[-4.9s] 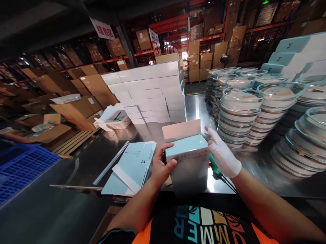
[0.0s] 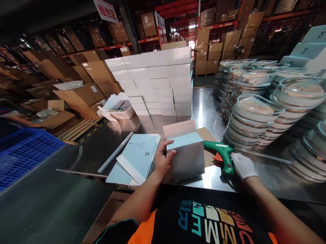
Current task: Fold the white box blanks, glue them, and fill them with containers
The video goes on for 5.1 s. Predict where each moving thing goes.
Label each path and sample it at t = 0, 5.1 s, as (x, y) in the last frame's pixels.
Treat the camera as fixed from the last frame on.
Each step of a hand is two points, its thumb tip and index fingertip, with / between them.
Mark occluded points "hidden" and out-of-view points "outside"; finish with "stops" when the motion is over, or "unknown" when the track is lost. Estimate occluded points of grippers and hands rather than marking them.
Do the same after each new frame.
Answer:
white and pale blue box: (185, 155) (204, 109)
white and pale blue box: (138, 157) (204, 148)
left hand: (175, 150)/(174, 142) (192, 176)/(184, 131)

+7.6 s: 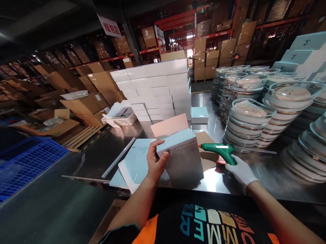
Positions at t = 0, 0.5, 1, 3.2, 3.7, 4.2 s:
white and pale blue box: (181, 157) (188, 156) (189, 158) (177, 121) (190, 157) (197, 161)
oval lidded glass container: (251, 110) (251, 110) (251, 110) (255, 110) (306, 149) (197, 153)
green hot glue gun: (222, 151) (228, 148) (237, 142) (224, 159) stops
left hand: (167, 151)/(163, 143) (184, 151)/(176, 141) (184, 153)/(176, 142) (172, 144)/(159, 130) (185, 164)/(173, 149) (191, 176)/(180, 157)

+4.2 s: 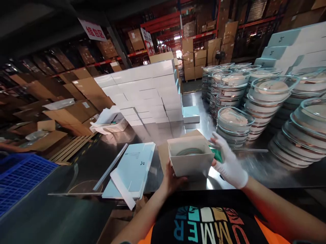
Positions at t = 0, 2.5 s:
white and pale blue box: (191, 160) (179, 157)
left hand: (186, 176)/(174, 157) (171, 155)/(169, 147)
right hand: (211, 158)/(212, 135) (210, 142)/(209, 140)

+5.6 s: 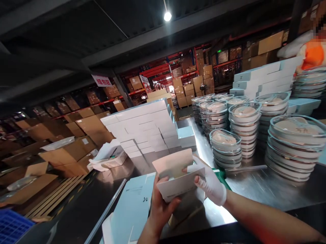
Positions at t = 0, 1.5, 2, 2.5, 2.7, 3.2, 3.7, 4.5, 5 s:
white and pale blue box: (177, 178) (175, 184) (175, 189) (185, 190) (183, 192) (183, 195) (158, 152) (195, 183) (191, 187)
oval lidded glass container: (225, 139) (225, 139) (225, 139) (225, 139) (225, 139) (225, 139) (220, 137) (192, 173) (188, 186)
green hot glue gun: (222, 178) hidden (211, 159) (204, 174) stops
left hand: (175, 194)/(162, 177) (172, 182)/(165, 173) (164, 181)/(160, 172) (170, 184)/(168, 173) (167, 185)/(164, 176) (175, 194)/(177, 185) (148, 178)/(125, 161) (191, 210)/(180, 191) (187, 206)/(171, 181)

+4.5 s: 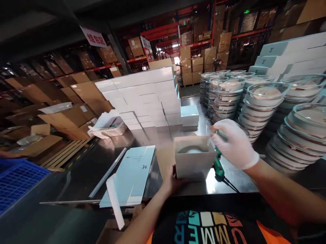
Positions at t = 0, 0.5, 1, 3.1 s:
white and pale blue box: (194, 160) (193, 164) (189, 162) (183, 159)
oval lidded glass container: (193, 150) (190, 162) hidden hidden
left hand: (188, 181)/(179, 164) (186, 179)/(173, 156) (185, 177)/(178, 160) (173, 159)/(172, 152)
right hand: (211, 134)/(209, 132) (212, 169)/(200, 151) (202, 151)/(203, 145) unknown

